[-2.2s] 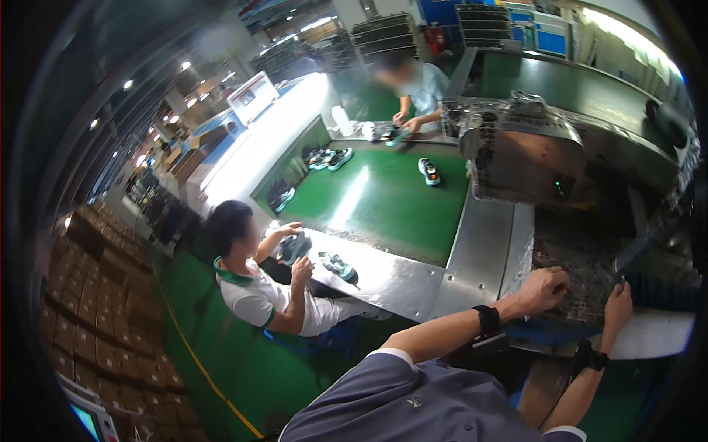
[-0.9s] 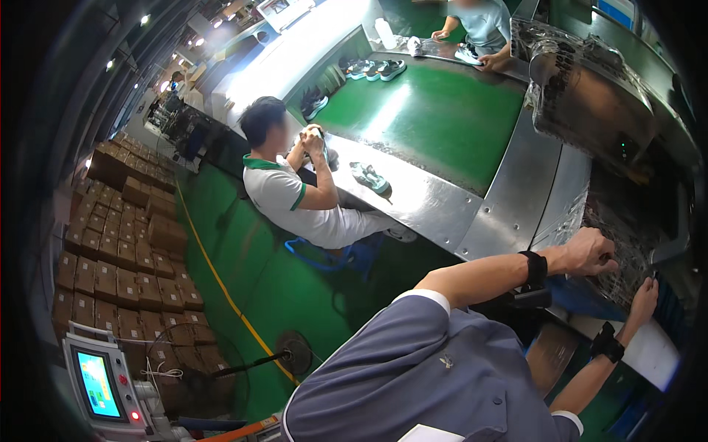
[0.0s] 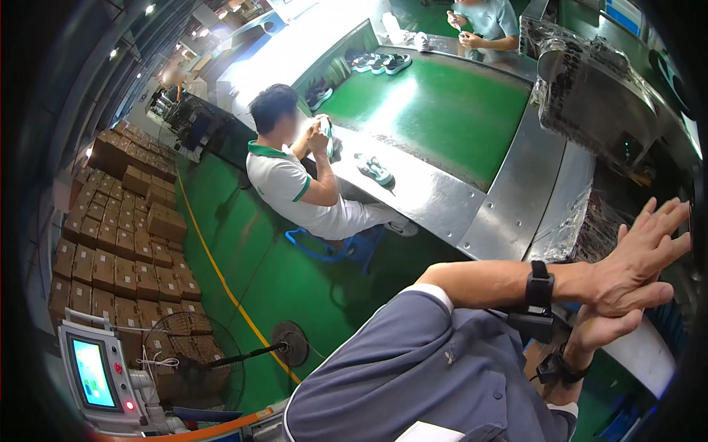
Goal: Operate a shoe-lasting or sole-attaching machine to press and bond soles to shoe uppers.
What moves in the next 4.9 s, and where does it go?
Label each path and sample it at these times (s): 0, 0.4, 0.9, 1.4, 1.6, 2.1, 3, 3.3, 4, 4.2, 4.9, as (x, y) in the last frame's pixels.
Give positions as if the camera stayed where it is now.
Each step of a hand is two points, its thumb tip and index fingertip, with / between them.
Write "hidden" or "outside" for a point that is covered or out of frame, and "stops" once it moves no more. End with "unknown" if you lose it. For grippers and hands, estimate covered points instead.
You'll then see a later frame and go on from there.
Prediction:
left hand: (654, 299)/(680, 239) (631, 331)/(658, 306) (636, 334)/(652, 278) (622, 311)/(619, 306) (641, 274)/(634, 301) (648, 277)/(648, 288) (615, 310)/(614, 283) (633, 261)/(624, 289) (628, 296)/(637, 272) (622, 313)/(638, 272) (626, 293)/(617, 304)
right hand: (663, 310)/(680, 241) (663, 325)/(681, 259) (635, 276)/(631, 237) (606, 301)/(608, 288) (620, 280)/(616, 274) (662, 284)/(659, 259) (622, 303)/(618, 283) (617, 279)/(605, 278) (638, 278)/(626, 243) (628, 268)/(606, 240) (612, 301)/(596, 302)

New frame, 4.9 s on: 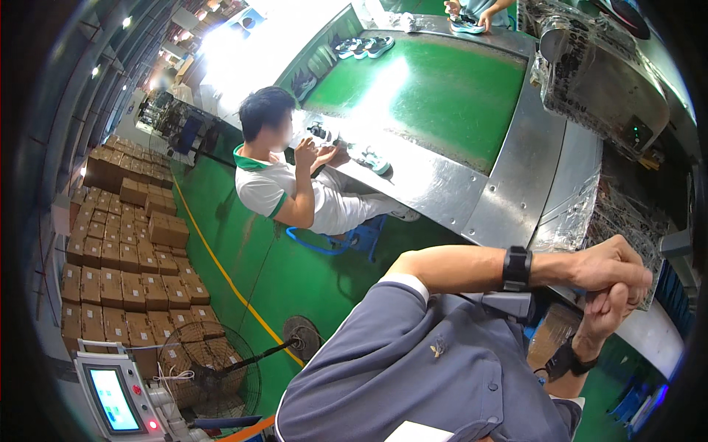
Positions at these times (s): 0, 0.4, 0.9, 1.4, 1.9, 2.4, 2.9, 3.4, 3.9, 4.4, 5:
left hand: (637, 296)/(628, 304) (633, 237)/(627, 286) (559, 398)/(621, 356) (538, 356)/(552, 335) (412, 192)/(419, 190) (369, 152)/(364, 153) (365, 160)/(360, 168) (367, 160)/(363, 166) (366, 160)/(360, 164) stops
right hand: (622, 300)/(606, 299) (635, 252)/(631, 257) (650, 266)/(651, 264) (647, 264)/(648, 261) (648, 272)/(650, 269) (643, 263)/(648, 263) (653, 282)/(658, 281) (655, 287)/(660, 284) (658, 292)/(662, 289) stops

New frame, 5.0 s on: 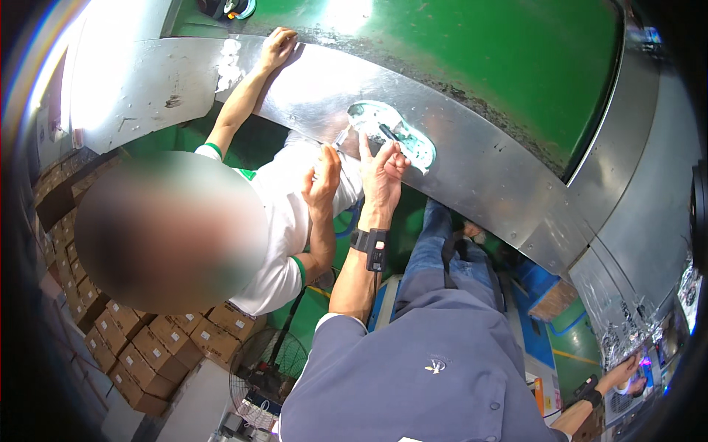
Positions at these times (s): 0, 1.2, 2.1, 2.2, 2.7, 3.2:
left hand: (391, 146)/(365, 130) (390, 135)/(359, 126) (392, 142)/(357, 135) (392, 143)/(357, 136) (399, 148)/(369, 138) (399, 152)/(371, 143)

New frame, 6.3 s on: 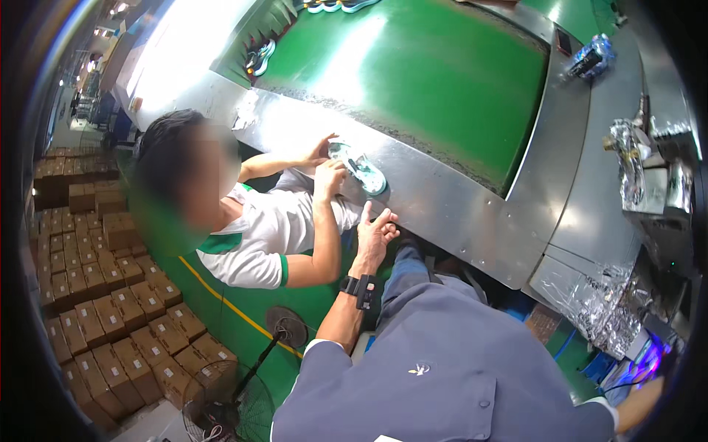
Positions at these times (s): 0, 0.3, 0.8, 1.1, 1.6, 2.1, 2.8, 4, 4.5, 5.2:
glue syringe: hidden hidden hidden hidden hidden hidden (365, 174) (381, 172) hidden hidden
left hand: (388, 211)/(370, 203) (383, 208)/(374, 199) (388, 224)/(390, 216) (366, 199)/(366, 196) (354, 166)/(346, 171) (356, 166)/(348, 172) (336, 162)/(331, 154) (352, 169)/(345, 170) (360, 169)/(354, 173) (360, 167)/(355, 169)

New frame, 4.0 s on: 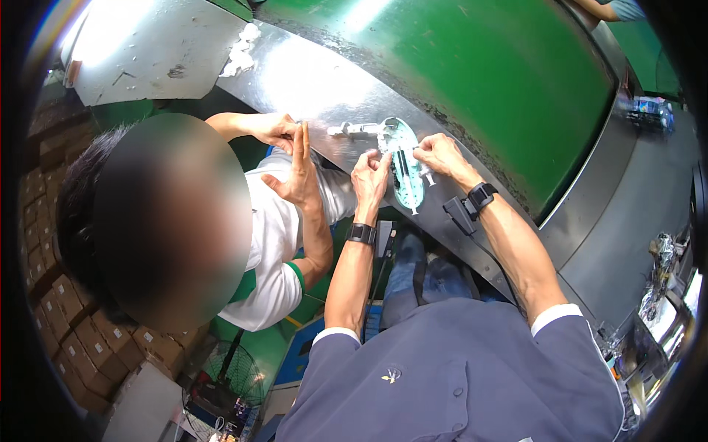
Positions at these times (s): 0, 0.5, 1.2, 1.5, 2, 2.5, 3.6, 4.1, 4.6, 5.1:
black and teal sneaker: (604, 376) (604, 376) (604, 376) (604, 376) (604, 376) (601, 370) (602, 359) (609, 348) (613, 362) outside
left hand: (386, 155)/(374, 150) (397, 156)/(385, 157) (398, 155)/(389, 154) (368, 152)/(367, 157) (540, 277)/(521, 275) (532, 322)/(523, 313) (502, 306)/(497, 296) (501, 324)/(502, 312) (559, 358)/(549, 355) (536, 432)/(537, 424)
right hand: (415, 151)/(423, 157) (415, 151)/(422, 151) (407, 149)/(423, 148) (468, 202)/(472, 194) (592, 398)/(613, 401) (594, 376)/(611, 369) (596, 375)/(605, 370) (610, 356)/(620, 351) (606, 365)/(618, 365) outside

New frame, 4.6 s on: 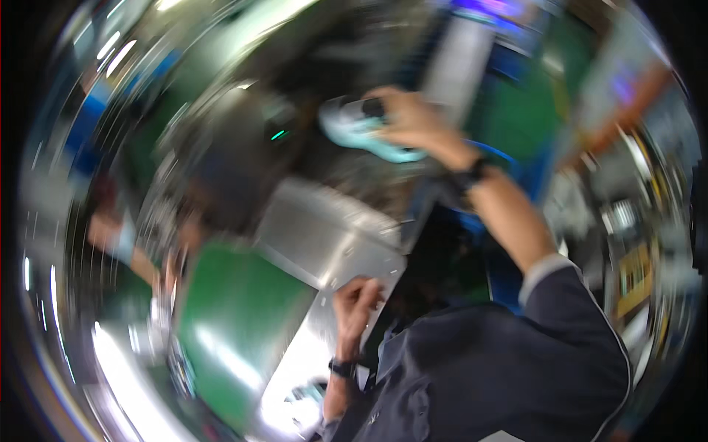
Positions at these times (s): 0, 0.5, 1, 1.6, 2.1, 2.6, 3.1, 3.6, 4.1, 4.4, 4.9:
black and teal sneaker: (367, 128) (552, 221) (634, 342) (631, 362) (621, 282) (631, 279) (631, 279) hidden hidden hidden hidden
small black and teal sneaker: hidden (630, 280) (630, 280) (630, 277) (618, 251) (568, 246) (470, 310) (291, 325) (203, 275) (200, 260) (200, 260)
black and teal sneaker: (157, 68) (157, 68) (157, 68) (157, 68) (157, 68) (157, 68) (157, 68) (157, 68) (157, 68) (159, 50) (164, 19)
left hand: (372, 279)/(379, 288) (506, 234)/(510, 207) (635, 293)/(629, 292) (621, 280)/(623, 267) (593, 255)/(590, 239) (530, 265)/(525, 252) (445, 314)/(439, 308) (306, 323)/(303, 322) (218, 275)/(214, 284) (285, 266)/(287, 264) (332, 234)/(356, 221)
right hand: (379, 136)/(375, 100) (547, 251)/(571, 218) (627, 354)/(636, 352) (631, 368)/(633, 373) (628, 277)/(633, 283) (586, 285)/(587, 281) (543, 274)/(543, 271) (485, 71)/(479, 59) (138, 119)/(121, 117) (150, 84)/(143, 75) outside

